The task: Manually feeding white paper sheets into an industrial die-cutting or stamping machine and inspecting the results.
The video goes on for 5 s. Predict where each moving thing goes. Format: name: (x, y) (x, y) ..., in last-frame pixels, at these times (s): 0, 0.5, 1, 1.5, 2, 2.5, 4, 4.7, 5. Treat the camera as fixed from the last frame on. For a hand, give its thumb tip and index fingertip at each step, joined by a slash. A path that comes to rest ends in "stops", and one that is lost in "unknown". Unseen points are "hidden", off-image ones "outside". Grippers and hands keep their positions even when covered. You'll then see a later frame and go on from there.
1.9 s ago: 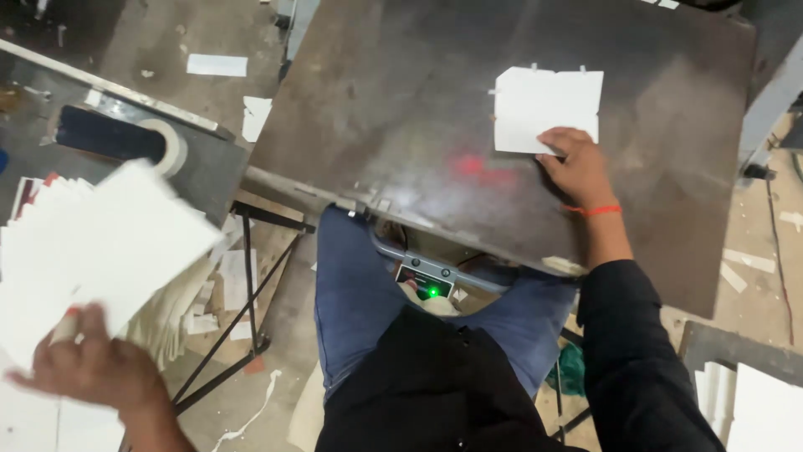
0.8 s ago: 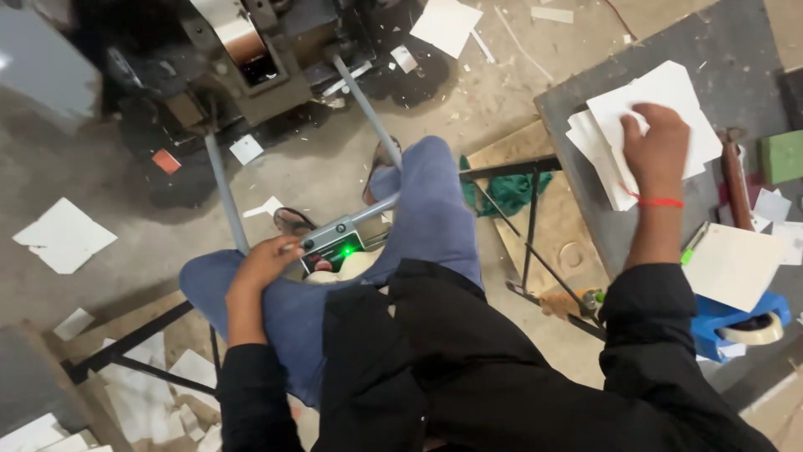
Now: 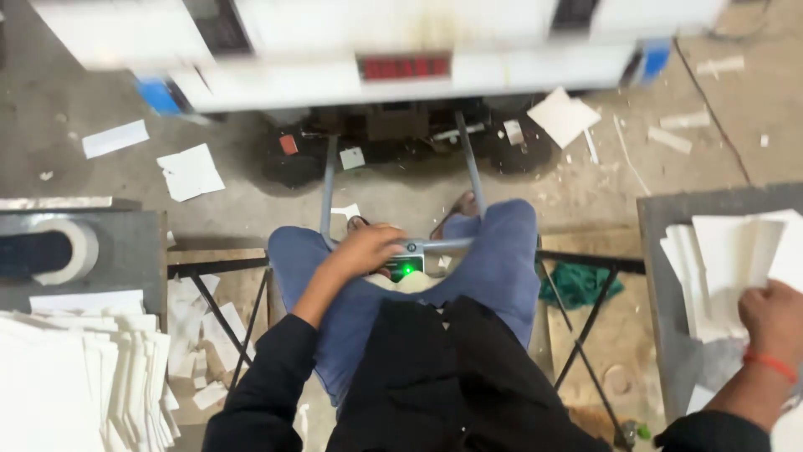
white die-cut paper sheet: hidden (417, 96) (52, 308) (28, 377) stops
white die-cut paper sheet: (775, 257) (488, 82) (413, 34) (409, 45) hidden hidden (480, 62) (412, 136) (141, 240)
white die-cut paper sheet: hidden (738, 247) (738, 247) (738, 247) (738, 247) (789, 242) (463, 11) (424, 29) (414, 33)
left hand: (400, 249)/(405, 237) (458, 188)/(441, 136) (86, 370)/(86, 352) (136, 365)/(118, 354) (376, 229)/(377, 220) (386, 240)/(383, 231) (448, 135)/(428, 87) (396, 203)/(396, 171) (129, 320)/(132, 302)
right hand: (749, 294)/(750, 292) (515, 132)/(499, 105) (450, 84)/(431, 78) (438, 96)/(430, 76) (466, 60)/(468, 35) (713, 263)/(744, 274) (508, 94)/(494, 65) (445, 78)/(436, 70) (441, 80)/(430, 72)

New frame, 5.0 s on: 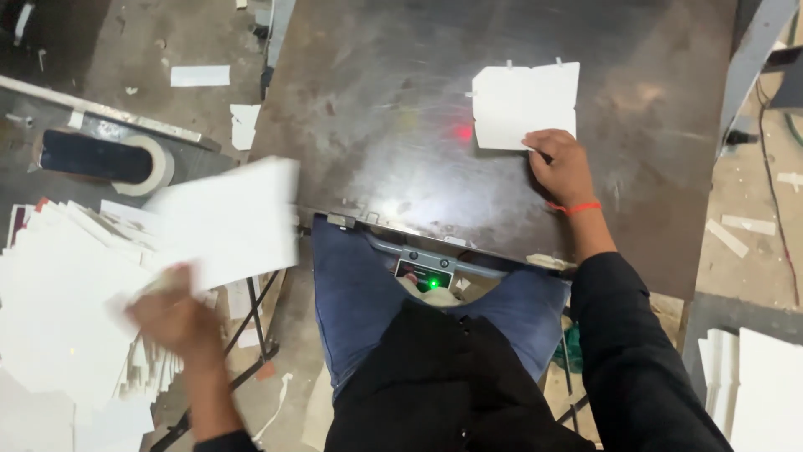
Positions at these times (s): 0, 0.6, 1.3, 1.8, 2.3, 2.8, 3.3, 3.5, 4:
white die-cut paper sheet: (223, 226) (102, 308) (102, 308) (102, 308) (102, 308) (102, 308) hidden hidden hidden
white die-cut paper sheet: (526, 105) hidden hidden hidden (545, 74) (485, 185) (75, 292) (67, 287) (101, 287)
white die-cut paper sheet: (773, 392) (773, 392) outside outside outside (556, 123) (536, 101) (537, 104) (569, 47)
left hand: (187, 290)/(195, 274) (220, 280)/(208, 271) (413, 253)/(414, 249) (406, 253)/(402, 250) (483, 265)/(483, 262) (457, 237)/(467, 204) (125, 346)/(121, 326) (142, 324)/(113, 319) (394, 243)/(391, 235)
right hand: (534, 152)/(526, 142) (519, 75)/(535, 50) (722, 440)/outside (736, 444)/outside (788, 394)/(794, 368) (549, 165)/(538, 145) (544, 146)/(530, 131) (529, 151)/(527, 128) (530, 98)/(548, 72)

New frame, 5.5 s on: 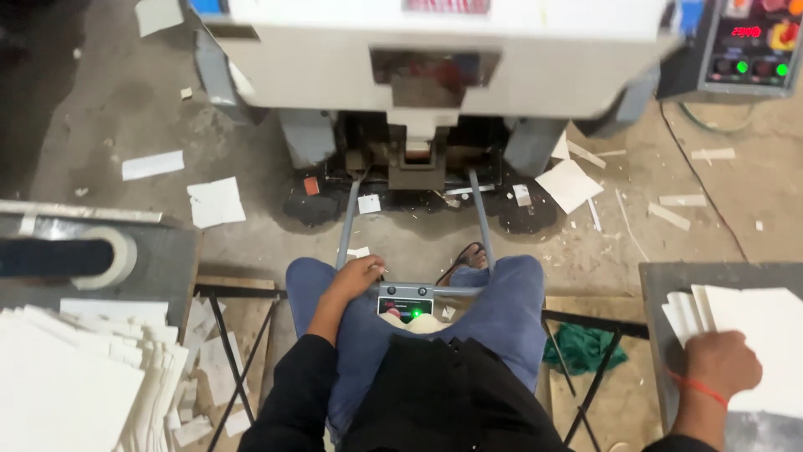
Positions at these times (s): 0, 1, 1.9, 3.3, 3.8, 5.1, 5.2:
white die-cut paper sheet: hidden (346, 171) (78, 349) (78, 349) (78, 349) hidden hidden
white die-cut paper sheet: (759, 345) (466, 71) (474, 66) hidden (496, 20) (52, 324) (87, 328)
white die-cut paper sheet: hidden (744, 266) (744, 266) (767, 337) outside (472, 62) (471, 73)
left hand: (383, 272)/(383, 267) (316, 227)/(319, 211) (275, 242)/(274, 234) (378, 251)/(375, 251) (441, 230)/(444, 226) (144, 370)/(111, 374) (144, 360)/(125, 361)
right hand: (716, 341)/(721, 352) (483, 124)/(461, 109) (460, 102)/(465, 84) (729, 344)/(733, 354) (770, 335)/(768, 317) (477, 123)/(474, 99) (470, 128)/(471, 102)

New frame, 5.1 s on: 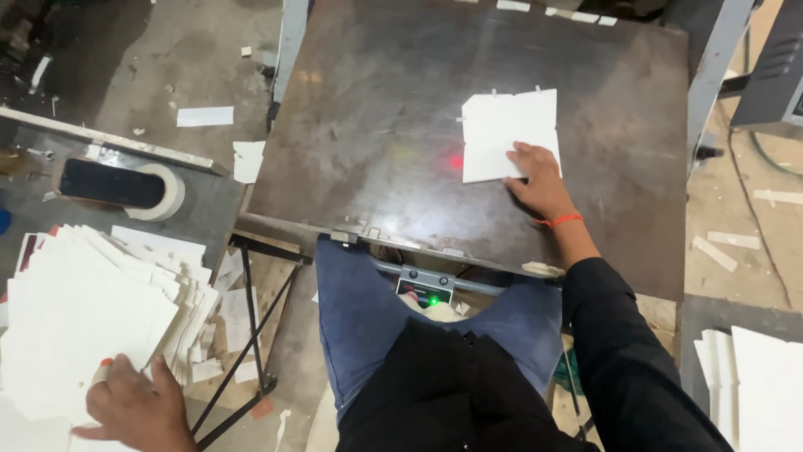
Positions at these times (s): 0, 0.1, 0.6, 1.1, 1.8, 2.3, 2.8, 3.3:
white die-cut paper sheet: (90, 329) (119, 339) (119, 339) (119, 339) (119, 339) (119, 339) (119, 339) hidden
white die-cut paper sheet: (509, 136) (508, 144) (534, 87) (534, 87) (534, 87) (534, 87) (504, 195) (98, 311)
white die-cut paper sheet: (770, 389) (770, 389) (770, 389) (801, 434) outside outside (533, 147) (500, 108)
left hand: (159, 370)/(130, 369) (161, 360)/(145, 359) (405, 293)/(396, 285) (415, 284)/(413, 281) (409, 279)/(407, 279) (469, 275)/(467, 270) (465, 256)/(473, 220) (148, 359)/(143, 344)
right hand: (511, 179)/(510, 156) (503, 183)/(507, 157) (531, 156)/(537, 137) (753, 423)/outside (767, 449)/outside outside (542, 191)/(530, 174) (523, 150)/(509, 139)

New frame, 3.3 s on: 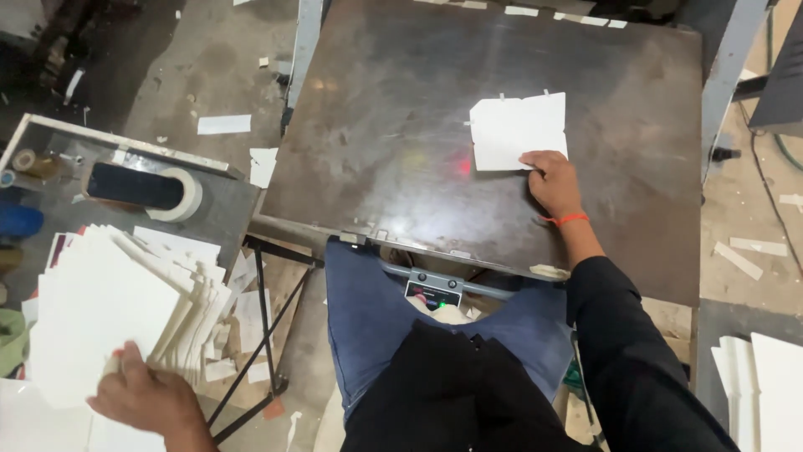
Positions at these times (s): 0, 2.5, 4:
white die-cut paper sheet: (103, 320) (130, 337) hidden
white die-cut paper sheet: (518, 132) (571, 97) (571, 97)
white die-cut paper sheet: (780, 392) outside (544, 157)
left hand: (149, 367)/(145, 351) (486, 307)/(479, 302) (321, 297)/(322, 288)
right hand: (537, 171)/(523, 159) outside (521, 161)/(527, 150)

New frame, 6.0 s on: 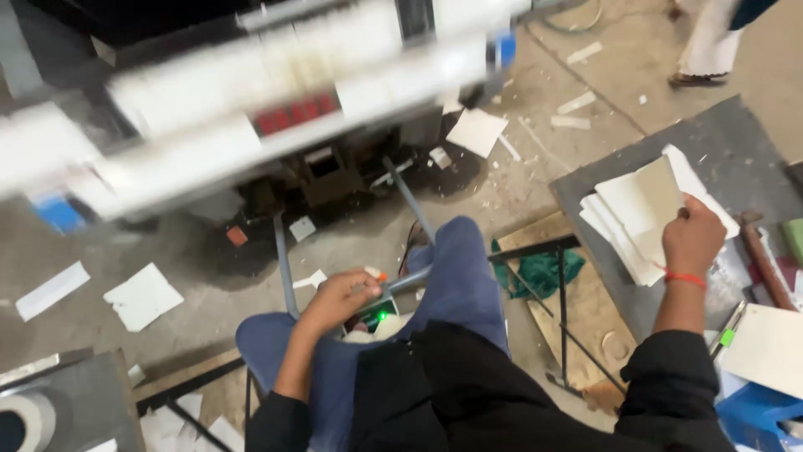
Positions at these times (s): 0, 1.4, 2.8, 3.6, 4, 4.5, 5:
white die-cut paper sheet: (696, 195) (333, 128) hidden hidden (300, 132) (142, 325) outside
white die-cut paper sheet: (642, 211) (642, 211) (667, 252) (678, 245) (442, 103) (308, 113) (311, 124)
left hand: (375, 290)/(379, 282) outside/(147, 446) (309, 324)/(299, 319) (347, 315)/(347, 308) (351, 179)/(323, 149) (123, 387)/(120, 365) outside
right hand: (679, 214)/(675, 197) (346, 174)/(338, 144) (630, 271)/(652, 260) (657, 262)/(654, 257) (466, 159)/(458, 130) (351, 143)/(332, 139) (334, 166)/(328, 137)

